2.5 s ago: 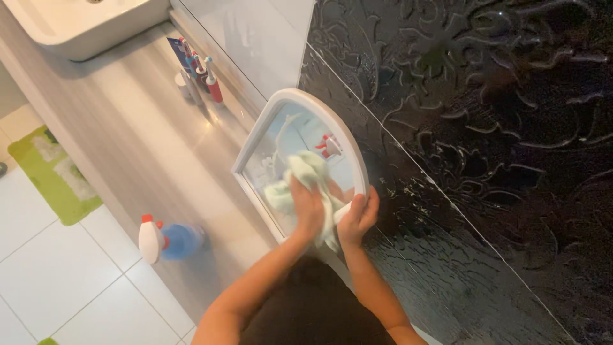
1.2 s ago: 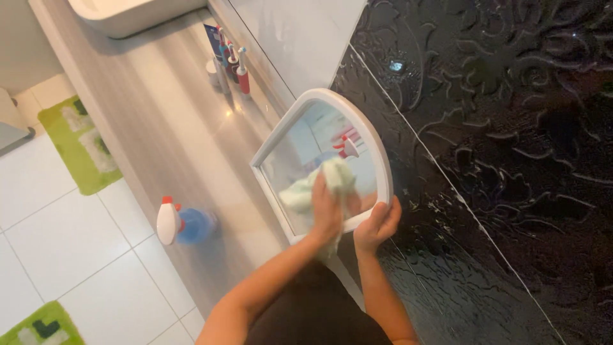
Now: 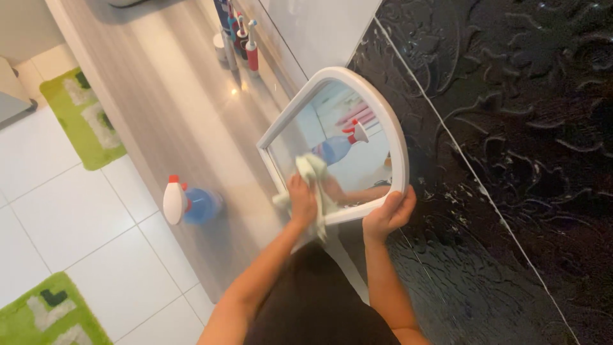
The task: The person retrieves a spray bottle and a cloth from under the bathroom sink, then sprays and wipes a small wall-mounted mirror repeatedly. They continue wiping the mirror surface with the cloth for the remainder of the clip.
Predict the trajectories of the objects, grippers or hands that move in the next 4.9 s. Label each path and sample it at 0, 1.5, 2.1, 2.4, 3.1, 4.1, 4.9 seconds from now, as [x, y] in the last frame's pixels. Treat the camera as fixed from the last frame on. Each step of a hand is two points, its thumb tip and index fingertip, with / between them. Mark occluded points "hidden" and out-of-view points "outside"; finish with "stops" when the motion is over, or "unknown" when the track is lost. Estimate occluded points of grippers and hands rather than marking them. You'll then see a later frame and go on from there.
small white-framed mirror: [335, 146] [338, 147] [338, 146] [340, 150] [336, 162] [344, 160] [344, 156]
pale green cloth: [306, 190] [345, 199] [339, 198] [355, 190] [357, 161] [355, 155] [323, 122]
left hand: [315, 185]/[313, 177] [360, 209]/[363, 204] [356, 203]/[360, 199] [375, 195]/[380, 189] [369, 151]/[372, 132] [366, 163]/[393, 164] [325, 98]/[311, 77]
right hand: [396, 190]/[407, 184] [398, 189]/[398, 184] [398, 186]/[397, 182] [398, 191]/[396, 185] [394, 202]/[393, 195] [378, 202]/[391, 203] [380, 203]/[394, 201]

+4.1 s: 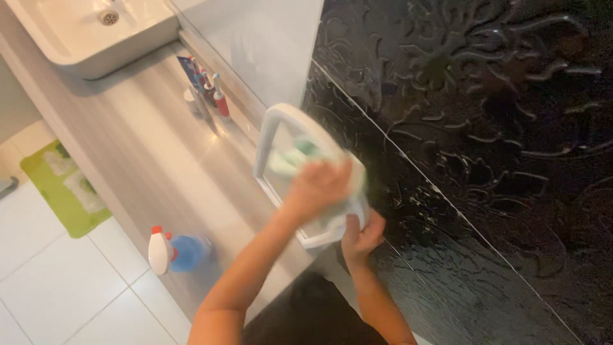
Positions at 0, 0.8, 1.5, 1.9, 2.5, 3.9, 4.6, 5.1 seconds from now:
small white-framed mirror: [311, 177] [311, 174] [307, 171] [311, 169] stops
pale green cloth: [316, 171] [286, 146] [298, 169] [287, 160] [303, 155] [306, 159] [310, 190] [319, 201]
left hand: [328, 176]/[351, 173] [285, 125]/[269, 108] [308, 160]/[310, 155] [279, 156]/[277, 139] [298, 141]/[296, 119] [302, 140]/[299, 129] [313, 179]/[312, 170] [320, 204]/[321, 198]
right hand: [349, 211]/[362, 210] [350, 212]/[364, 208] [350, 203]/[363, 201] [358, 200]/[368, 199] [358, 196]/[369, 194] [359, 195]/[369, 195] stops

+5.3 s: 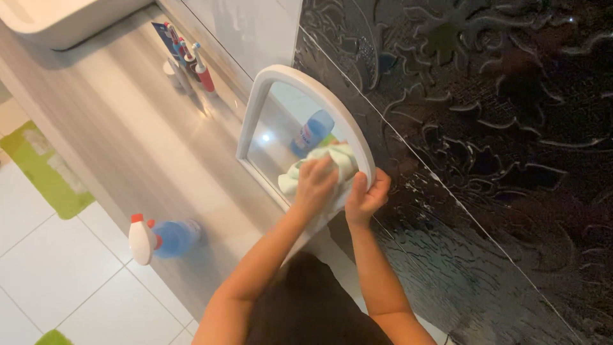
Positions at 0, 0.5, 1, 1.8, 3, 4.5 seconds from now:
pale green cloth: [318, 172] [322, 182] [321, 196] [298, 190] [297, 189] [271, 164]
left hand: [337, 179]/[340, 174] [333, 185]/[333, 182] [326, 192]/[325, 183] [288, 175]/[285, 173] [285, 176]/[279, 171] [267, 148]/[261, 137]
right hand: [360, 169]/[368, 169] [361, 173]/[369, 172] [362, 174]/[368, 174] [347, 190]/[357, 179] [341, 190]/[353, 181] [342, 193]/[356, 182]

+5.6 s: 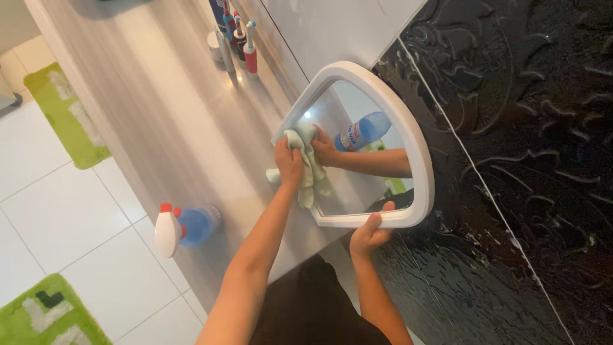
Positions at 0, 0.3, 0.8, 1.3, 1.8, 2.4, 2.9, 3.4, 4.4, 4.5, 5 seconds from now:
small white-framed mirror: [354, 149] [355, 149] [354, 148] [347, 142] [358, 154] [360, 151] [359, 149] [355, 147] [335, 156] [336, 157] [325, 155]
pale green cloth: [303, 163] [309, 170] [312, 171] [309, 172] [297, 153] [305, 153] [286, 193] [292, 219] [320, 199] [312, 210] [324, 186]
left hand: [296, 150]/[290, 136] [299, 134]/[294, 133] [298, 138]/[289, 133] [291, 142]/[281, 143] [301, 136]/[294, 126] [306, 142]/[298, 124] [296, 182]/[296, 164] [305, 209]/[312, 192] [332, 190]/[334, 174] [319, 199]/[316, 183] [332, 173]/[335, 158]
right hand: [376, 212]/[390, 204] [376, 211]/[391, 203] [375, 211]/[391, 204] [372, 204]/[385, 195] [378, 218]/[392, 214] [382, 211]/[400, 207] [380, 212]/[396, 208] [376, 214]/[394, 210] [360, 223]/[373, 212] [358, 222]/[374, 208] [351, 222]/[364, 204]

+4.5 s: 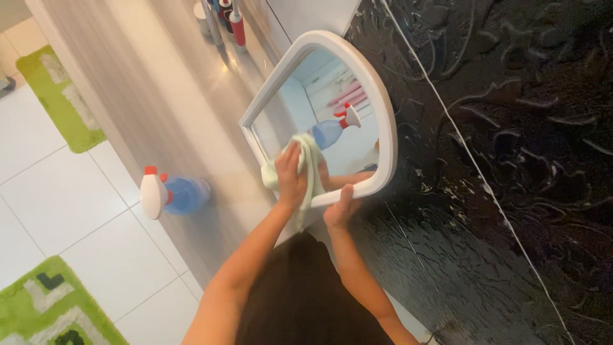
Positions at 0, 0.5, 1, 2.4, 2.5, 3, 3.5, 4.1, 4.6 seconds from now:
small white-framed mirror: [321, 120] [311, 119] [308, 125] [302, 124] [302, 123] [304, 126] [303, 124] [306, 133] [306, 131]
pale green cloth: [299, 172] [309, 145] [320, 139] [304, 161] [317, 150] [309, 161] [302, 143] [272, 145] [276, 185]
left hand: [306, 163]/[302, 145] [316, 132]/[318, 116] [345, 126]/[356, 109] [326, 165]/[337, 151] [342, 148]/[358, 134] [320, 152]/[321, 131] [306, 123]/[301, 103] [274, 119]/[270, 104] [255, 167]/[252, 161]
right hand: [344, 183]/[360, 170] [338, 183]/[350, 167] [351, 175]/[351, 163] [355, 176]/[335, 167] [350, 178]/[341, 168] [351, 177]/[354, 165] [350, 175]/[336, 166] [350, 179]/[352, 172] [352, 177]/[350, 170]

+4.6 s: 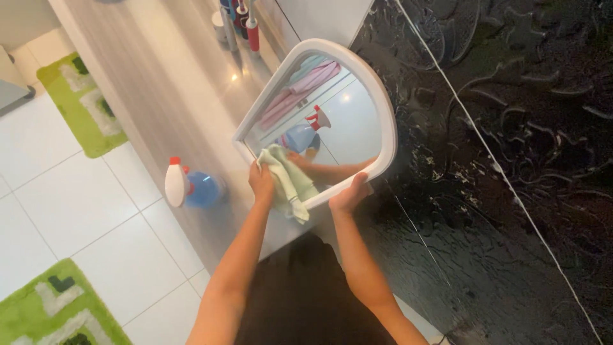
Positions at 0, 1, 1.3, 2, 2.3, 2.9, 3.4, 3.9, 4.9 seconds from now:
small white-framed mirror: [317, 125] [329, 114] stops
pale green cloth: [285, 182] [297, 170] [274, 193] [280, 186] [272, 163] [294, 195] [279, 228] [289, 234] [278, 221]
blue spray bottle with white and red trigger: [194, 187] [194, 187] [194, 187] [194, 187] [194, 187] [194, 187] [202, 190] [281, 173] [202, 175]
left hand: [265, 165]/[262, 159] [281, 170]/[286, 155] [271, 180]/[284, 180] [264, 189]/[257, 170] [287, 177]/[262, 164] [303, 236]/[299, 200] [207, 174]/[178, 160] [296, 173]/[297, 153] [197, 161]/[195, 145]
right hand: [361, 170]/[359, 166] [347, 193]/[366, 197] [293, 197]/[294, 175] [287, 186]/[288, 175] [362, 188]/[378, 189] [305, 200]/[306, 178] [277, 209]/[272, 201] [287, 211]/[283, 203] [288, 202]/[287, 188]

